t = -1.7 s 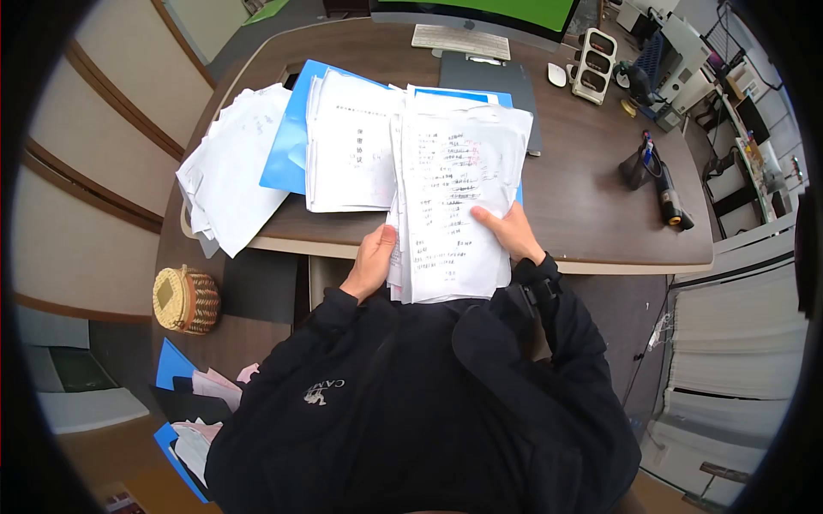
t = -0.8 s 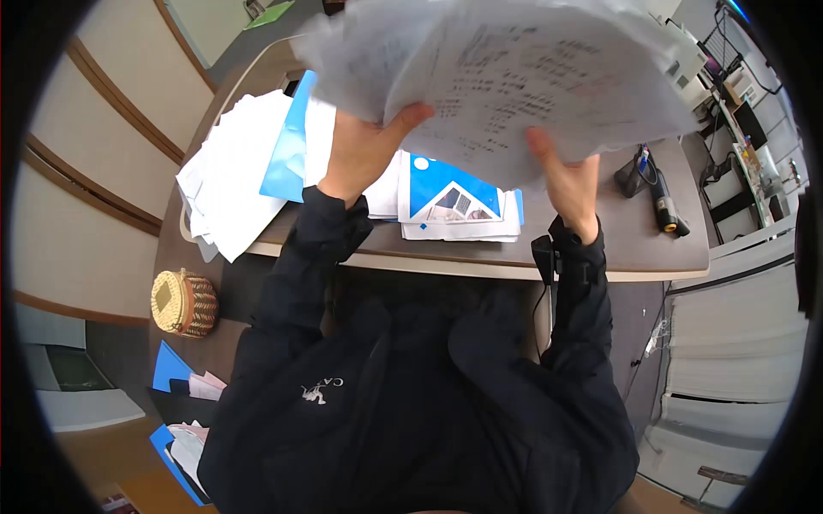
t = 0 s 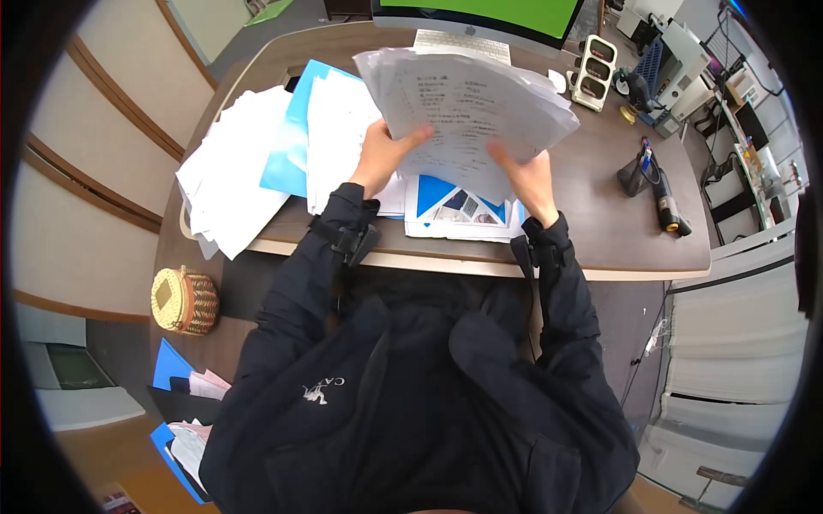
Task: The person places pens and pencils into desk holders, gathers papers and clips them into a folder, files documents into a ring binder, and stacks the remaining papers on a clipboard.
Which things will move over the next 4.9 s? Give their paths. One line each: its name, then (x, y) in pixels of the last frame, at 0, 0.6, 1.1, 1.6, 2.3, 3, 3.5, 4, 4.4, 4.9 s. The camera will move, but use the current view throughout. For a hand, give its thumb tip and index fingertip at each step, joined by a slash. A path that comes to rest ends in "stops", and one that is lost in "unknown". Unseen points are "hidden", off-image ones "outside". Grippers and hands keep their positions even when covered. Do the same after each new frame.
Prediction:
stack of handwritten papers: (465, 118) (476, 127) (574, 128) (494, 177) (485, 149) (473, 206) (493, 193) (479, 132) (480, 134) (468, 128)
paper stack with blue brochure on top: (459, 206) (459, 206) (457, 162) (431, 151) hidden hidden (493, 157) (479, 53) (482, 56) (484, 75)
left hand: (432, 132)/(424, 119) (438, 152)/(431, 137) (427, 172)/(409, 140) (427, 177)/(409, 148) (447, 178)/(433, 152) (414, 148)/(421, 148) (439, 142)/(438, 120) (441, 97)/(409, 57) (435, 118)/(422, 54) (412, 75)/(410, 50)
right hand: (492, 149)/(498, 133) (500, 164)/(504, 154) (567, 164)/(568, 152) (517, 201)/(520, 193) (504, 177)/(513, 164) (528, 159)/(531, 140) (520, 177)/(524, 164) (496, 173)/(506, 156) (498, 176)/(502, 165) (491, 177)/(501, 160)

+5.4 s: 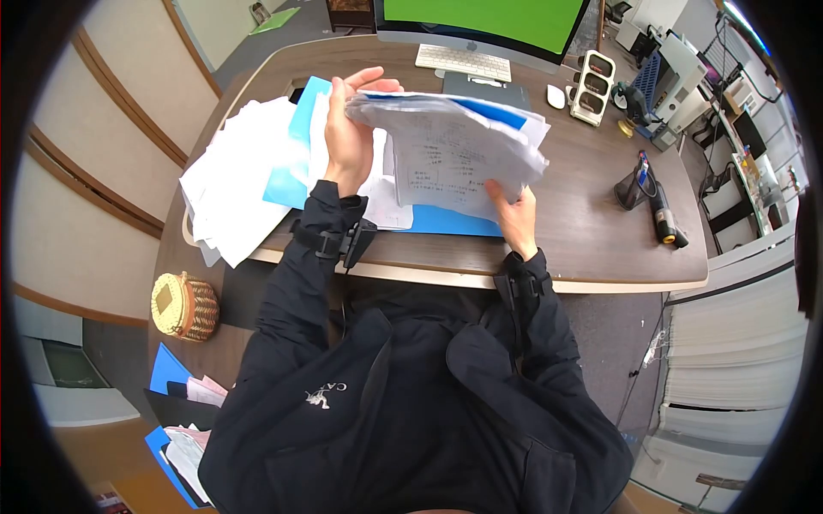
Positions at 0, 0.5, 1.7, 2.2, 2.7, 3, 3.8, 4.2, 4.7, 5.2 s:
stack of handwritten papers: (453, 154) (458, 176) (468, 196) (467, 187) (466, 193) (464, 192) (457, 159) (466, 154) (456, 130) (459, 139)
paper stack with blue brochure on top: (486, 112) (500, 94) hidden hidden hidden hidden (483, 105) (464, 62) (460, 55) (458, 78)
left hand: (340, 80)/(378, 73) (387, 113)/(395, 108) (423, 241)/(426, 175) (423, 208)/(414, 162) (442, 237)/(430, 177) (426, 206)/(408, 170) (423, 145)/(395, 103) (406, 155)/(381, 124) (388, 117)/(389, 104) (387, 90)/(356, 50)
right hand: (491, 186)/(495, 169) (507, 196)/(508, 181) (504, 206)/(513, 191) (505, 202)/(515, 191) (503, 201)/(511, 192) (501, 203)/(508, 195) (509, 197)/(512, 181) (496, 176)/(498, 163) (490, 162)/(495, 150) (495, 158)/(505, 140)

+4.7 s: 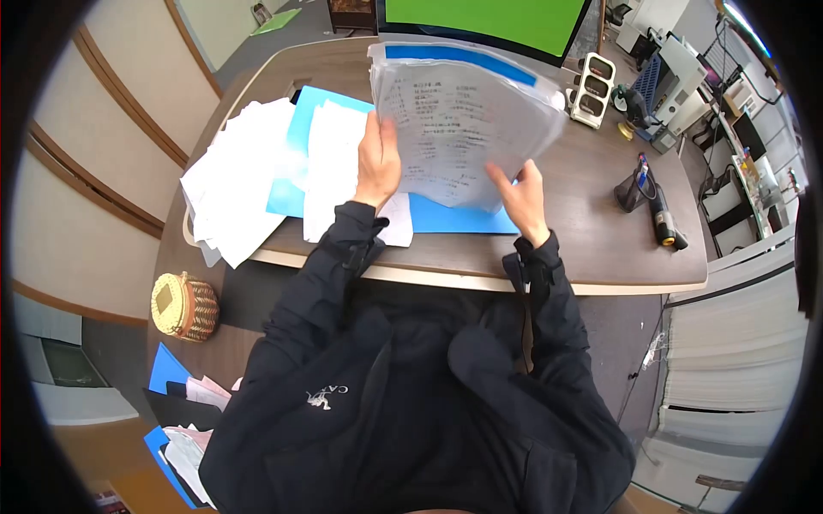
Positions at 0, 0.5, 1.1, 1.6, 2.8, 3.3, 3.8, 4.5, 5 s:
stack of handwritten papers: (457, 132) (460, 141) (450, 137) (445, 136) (458, 134) (494, 138) (487, 145) (476, 150) (474, 150)
paper stack with blue brochure on top: (460, 58) (459, 80) (425, 70) (397, 63) (419, 63) (493, 50) (526, 66) (477, 61) (491, 57)
left hand: (389, 119)/(389, 106) (388, 93)/(357, 52) (394, 66)/(393, 52) (364, 46)/(376, 52) (403, 131)/(389, 101) (404, 166)/(398, 153) (411, 168)/(411, 164) (418, 154)/(393, 117) (406, 132)/(396, 114)
right hand: (490, 164)/(495, 153) (495, 160)/(505, 142) (488, 145)/(507, 124) (491, 146)/(502, 123) (501, 142)/(497, 137) (541, 145)/(531, 136) (529, 155)/(518, 146) (522, 157)/(514, 149) (519, 159)/(512, 152)

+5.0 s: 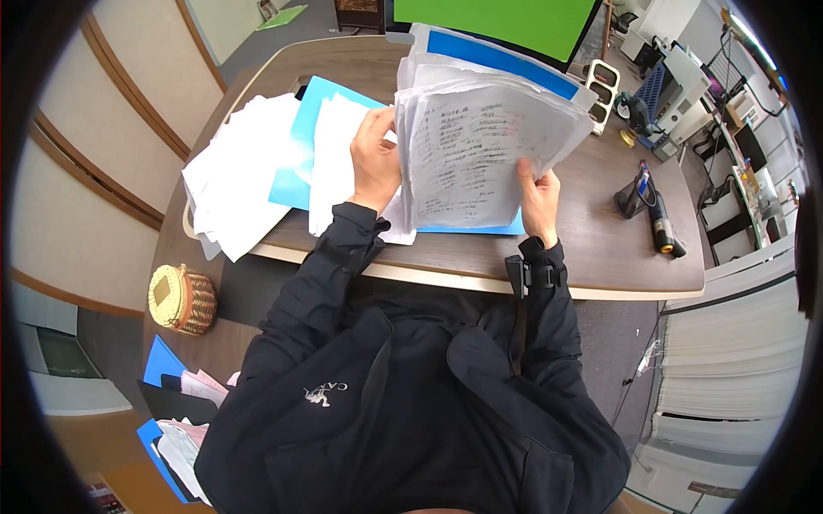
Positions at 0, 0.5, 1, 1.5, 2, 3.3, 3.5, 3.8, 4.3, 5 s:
stack of handwritten papers: (478, 152) (487, 159) (478, 157) (465, 153) (460, 146) (472, 183) (471, 183) hidden hidden hidden
paper stack with blue brochure on top: (499, 60) (482, 82) (431, 88) (512, 94) hidden hidden hidden hidden hidden hidden
paper stack with printed title page: (337, 161) (337, 161) (337, 161) (337, 161) (337, 161) (358, 162) (338, 113) (480, 170) (474, 187) (490, 156)
left hand: (412, 132)/(403, 113) (438, 147)/(439, 125) (429, 123)/(427, 106) (405, 131)/(372, 94) (375, 167)/(390, 127) (324, 168)/(324, 140) (306, 133)/(301, 104) (438, 173)/(435, 138) (441, 189)/(426, 145) (455, 154)/(433, 121)
right hand: (522, 162)/(515, 155) (521, 161)/(515, 155) (515, 164)/(511, 154) (500, 169)/(502, 159) (496, 167)/(496, 162) (496, 199)/(497, 192) (496, 200)/(497, 192) (498, 199)/(499, 189) (500, 197)/(501, 184) (541, 179)/(526, 162)

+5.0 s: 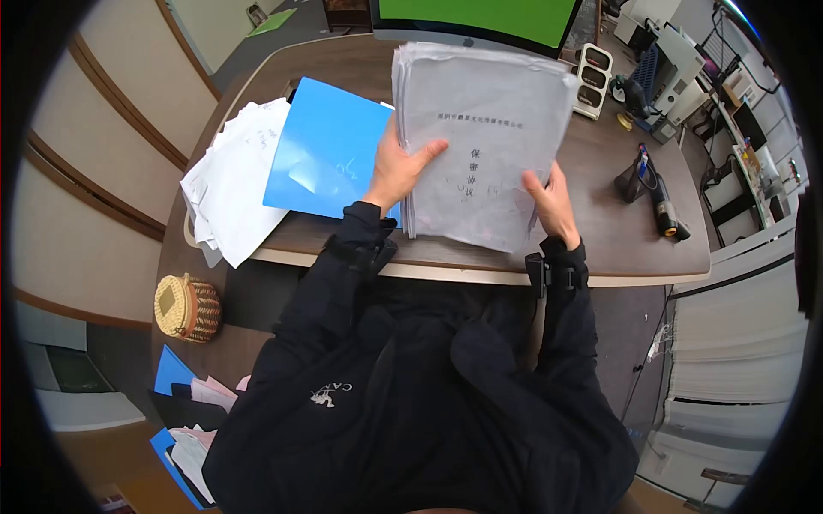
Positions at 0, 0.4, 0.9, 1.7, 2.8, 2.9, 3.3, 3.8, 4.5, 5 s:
paper stack with printed title page: (476, 148) (468, 142) (493, 142) (469, 166) (460, 169) (460, 168) (459, 173) stops
blue clip folder: (341, 154) (341, 154) (341, 154) (341, 154) (375, 186) (375, 185) (378, 187) stops
left hand: (446, 147)/(423, 116) (438, 149)/(427, 130) (438, 141)/(432, 126) (403, 134)/(400, 131) (406, 141)/(419, 132) (407, 142)/(419, 134) (421, 161)/(416, 137) (419, 151)/(413, 126) (401, 143)/(402, 140) (403, 136)/(401, 136)
right hand: (535, 167)/(520, 152) (501, 163)/(502, 157) (511, 157)/(512, 150) (495, 173)/(497, 170) (485, 169)/(492, 156) (485, 170)/(492, 157) (484, 176)/(488, 170) stops

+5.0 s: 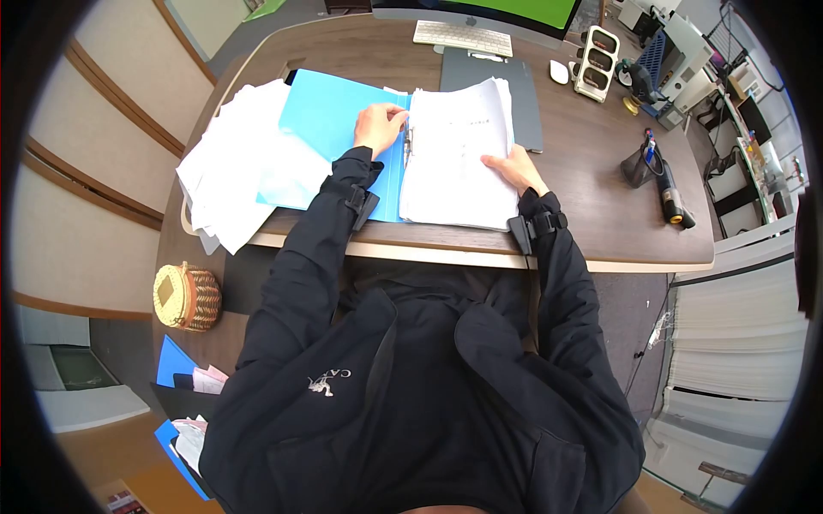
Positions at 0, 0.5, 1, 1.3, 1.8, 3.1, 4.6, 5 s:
blue clip folder: (387, 164) (388, 168) (385, 173) (384, 180) (382, 179) (457, 155) (479, 97) (479, 97)
messy pile of loose white papers: (231, 162) (231, 162) (231, 162) (231, 162) (231, 162) (231, 162) (247, 156) (247, 160)
left hand: (404, 115)/(403, 115) (402, 127)/(400, 130) (407, 153)/(403, 131) (412, 161)/(403, 134) (407, 163)/(402, 136) (463, 246)/(466, 203) (213, 151)/(199, 141) (204, 194)/(177, 203)
right hand: (484, 160)/(488, 152) (484, 160)/(489, 153) (487, 156)/(490, 153) (487, 157)/(489, 155) (490, 154)/(496, 145) (512, 158)/(510, 160) (539, 126)/(555, 123) (515, 167)/(518, 162)

